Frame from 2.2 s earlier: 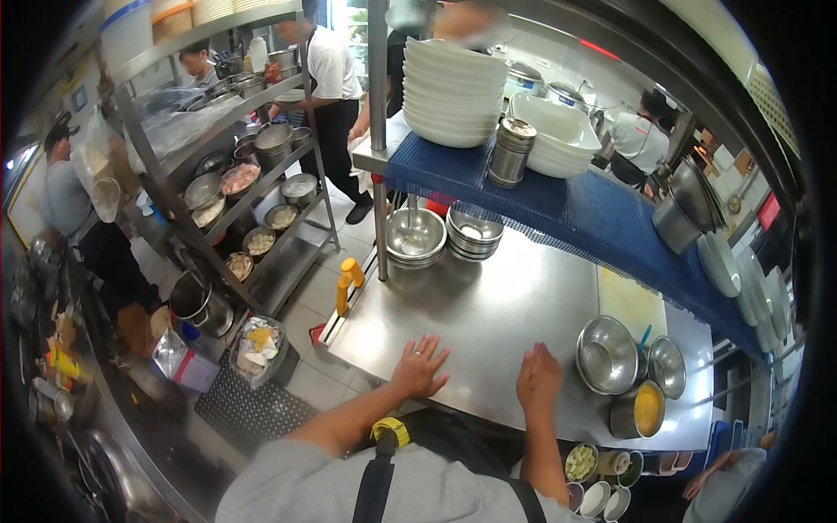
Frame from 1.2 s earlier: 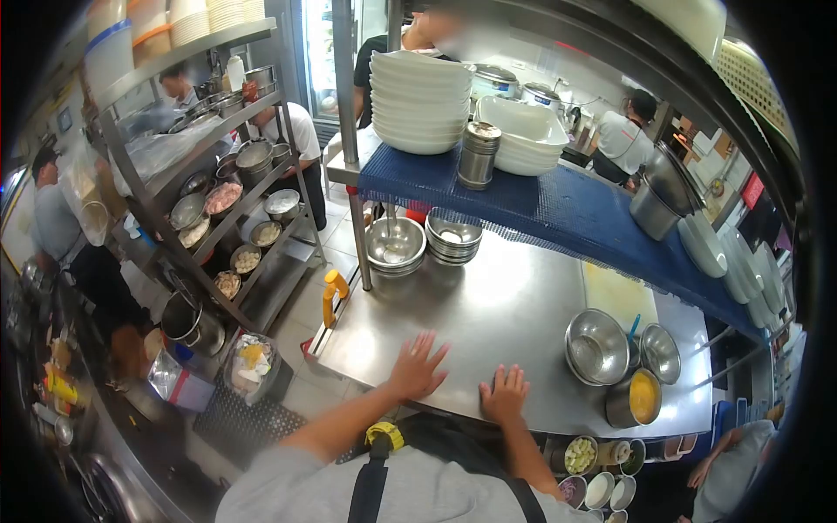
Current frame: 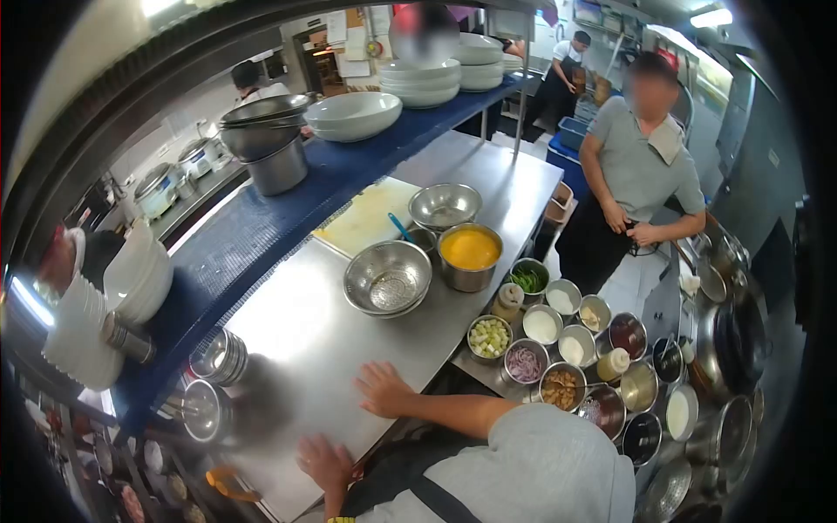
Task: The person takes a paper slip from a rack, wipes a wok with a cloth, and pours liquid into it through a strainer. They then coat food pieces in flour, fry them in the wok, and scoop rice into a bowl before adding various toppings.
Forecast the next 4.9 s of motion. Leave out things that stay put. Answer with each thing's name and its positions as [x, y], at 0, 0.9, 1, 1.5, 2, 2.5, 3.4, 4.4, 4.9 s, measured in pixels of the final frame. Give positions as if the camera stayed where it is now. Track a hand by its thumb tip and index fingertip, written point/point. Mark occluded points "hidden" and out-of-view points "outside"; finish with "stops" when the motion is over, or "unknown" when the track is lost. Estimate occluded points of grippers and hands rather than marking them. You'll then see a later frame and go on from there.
left hand: [341, 449]/[317, 436] [333, 450]/[306, 436] [332, 449]/[306, 436] [327, 449]/[305, 438] [327, 448]/[304, 437] [325, 449]/[302, 438] [319, 454]/[296, 443] unknown
right hand: [363, 404]/[358, 378] [361, 402]/[362, 384] [350, 397]/[357, 384] [359, 404]/[351, 378] [358, 404]/[351, 379] [358, 400]/[351, 382] [355, 407]/[346, 383] [349, 394]/[342, 368] [355, 389]/[357, 381]

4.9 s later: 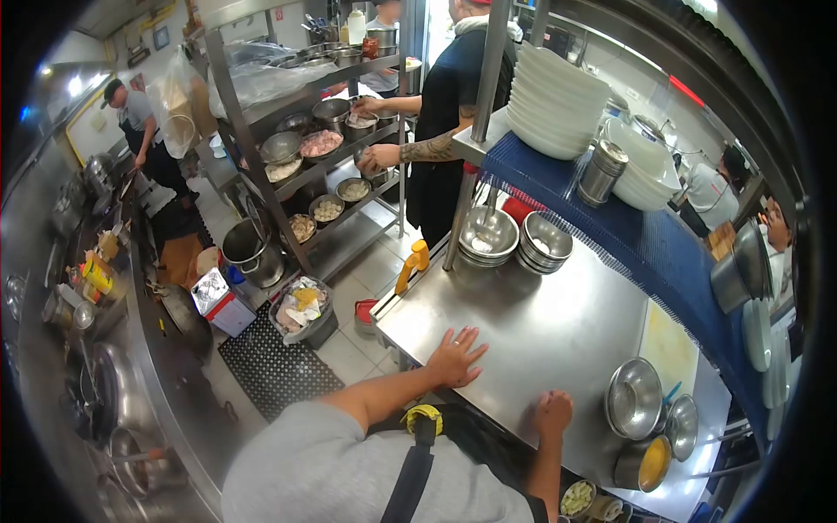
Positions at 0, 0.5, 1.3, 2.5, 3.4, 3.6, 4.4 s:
printed paper slip: hidden hidden hidden [726, 131] [537, 365] [539, 366] [548, 389]
left hand: [479, 369]/[486, 343] [479, 369]/[485, 345] [484, 374]/[492, 348] [488, 375]/[497, 349] [540, 345]/[542, 357] [546, 346]/[546, 357] [556, 371]/[555, 384]
right hand: [546, 395]/[552, 395] [534, 400]/[557, 388] [535, 399]/[556, 388] [729, 136]/[726, 140] [545, 386]/[546, 376] [553, 396]/[567, 381] [561, 400]/[573, 382]

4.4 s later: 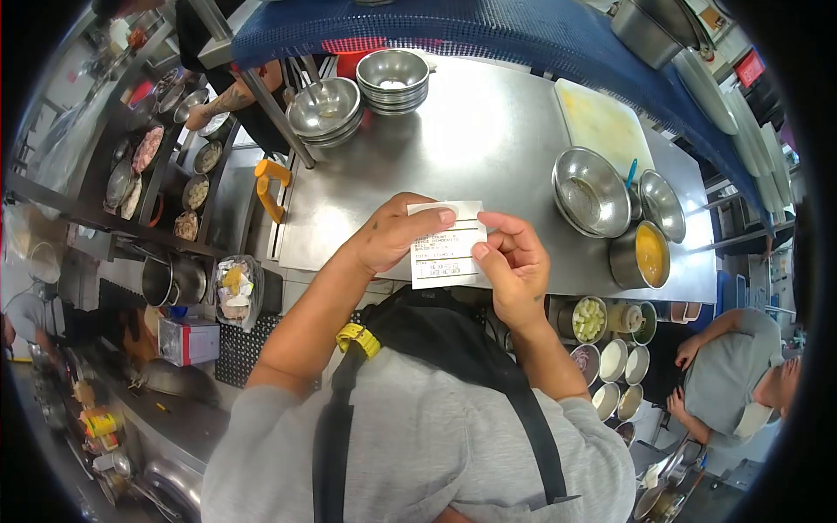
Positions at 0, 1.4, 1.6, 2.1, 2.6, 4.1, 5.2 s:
printed paper slip: [447, 245] [451, 246] [451, 244] [450, 243] [446, 237] outside hidden
left hand: [447, 215]/[463, 228] [448, 213]/[464, 227] [448, 212]/[466, 225] [448, 209]/[464, 224] [445, 206]/[461, 221] [401, 240]/[386, 209] [395, 248]/[385, 215]

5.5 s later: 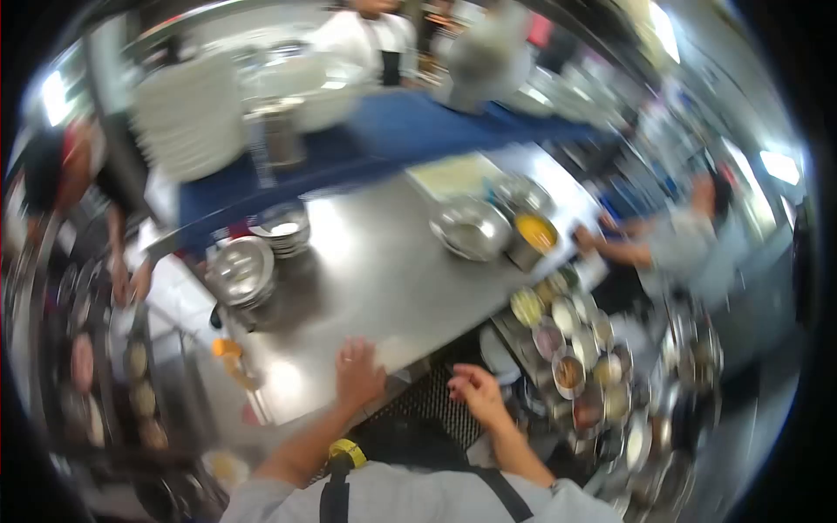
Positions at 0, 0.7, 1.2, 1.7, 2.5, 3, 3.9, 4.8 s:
left hand: [381, 370]/[369, 346] [540, 416]/[548, 422] [556, 491]/[550, 499] outside outside outside outside outside
right hand: [458, 377]/[455, 365] [521, 441]/[539, 419] outside outside outside outside unknown

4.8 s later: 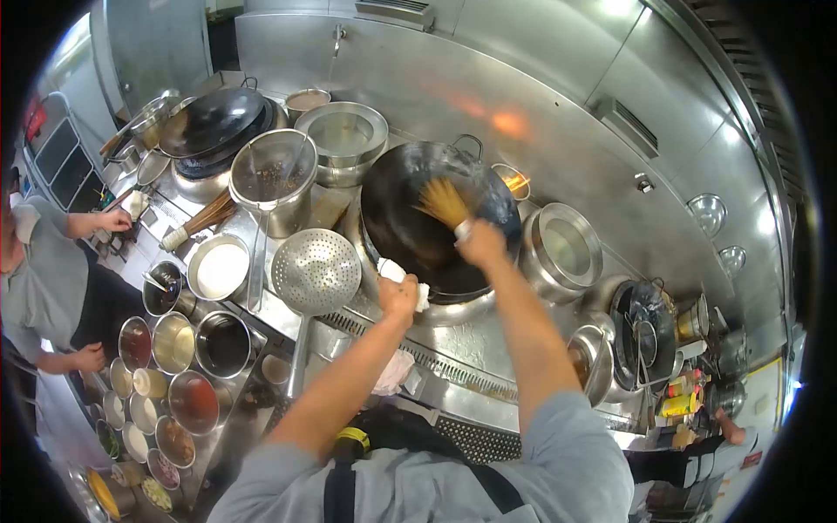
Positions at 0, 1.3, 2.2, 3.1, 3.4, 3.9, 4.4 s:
bamboo wok brush: [451, 212] [479, 360] stops
small white cloth: [403, 281] [377, 372] [362, 360] [357, 331] [369, 344] [371, 353] [373, 362]
pale pinkish cloth: [394, 373] [394, 373] [394, 373] [371, 361] [359, 415] [400, 371] [215, 198]
wire mesh strainer: [273, 167] [273, 167] [459, 233] [462, 242] [462, 242] [462, 242] [435, 212]
left hand: [409, 278]/[404, 280] [348, 357]/[345, 338] [395, 379]/[394, 344] [361, 352]/[347, 326] [370, 366]/[363, 338] [401, 388]/[411, 365] [213, 203]/[212, 209]
right hand: [465, 235]/[478, 218] [460, 408]/[483, 384] [458, 333]/[456, 331] [393, 387]/[389, 376] [401, 419]/[398, 413] [442, 377]/[434, 371] [473, 328]/[491, 312]

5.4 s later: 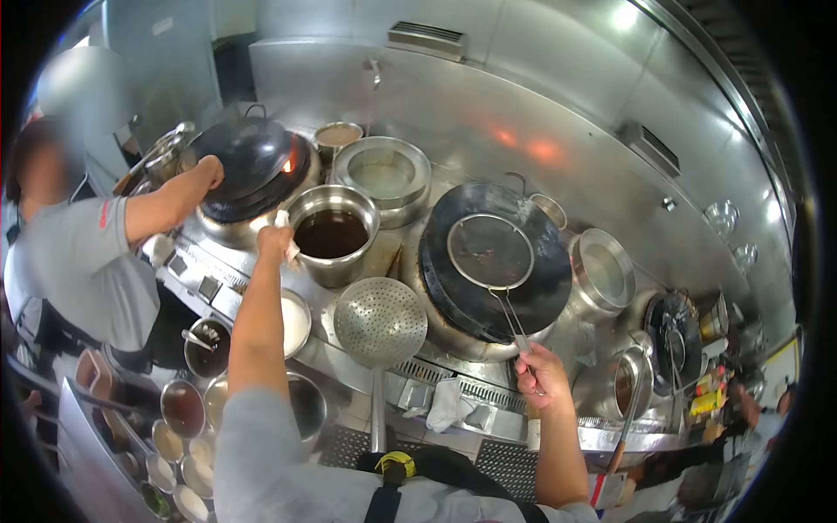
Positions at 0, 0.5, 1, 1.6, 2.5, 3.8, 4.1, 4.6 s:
pale pinkish cloth: [282, 235] [307, 217] [370, 177] [436, 177] [507, 182] [536, 203] [459, 170] [285, 239]
wire mesh strainer: [490, 252] [504, 262] [521, 274] [541, 300] [544, 300] [538, 292] [538, 261] [517, 234]
steel oil pot: [330, 234] [356, 225] [413, 220] [453, 239] [493, 248] [526, 260] [482, 228] [329, 231]
left hand: [290, 232]/[283, 235] [315, 206]/[302, 207] [383, 169]/[363, 156] [445, 187]/[425, 172] [507, 211]/[504, 197] [533, 239]/[530, 225] [463, 203]/[450, 192] [287, 229]/[281, 239]
right hand: [524, 353]/[521, 346] [525, 378]/[518, 368] [546, 389]/[537, 376] [572, 401]/[563, 392] [577, 401]/[558, 384] [566, 378]/[570, 380] [557, 374]/[554, 367] [541, 369]/[538, 348]

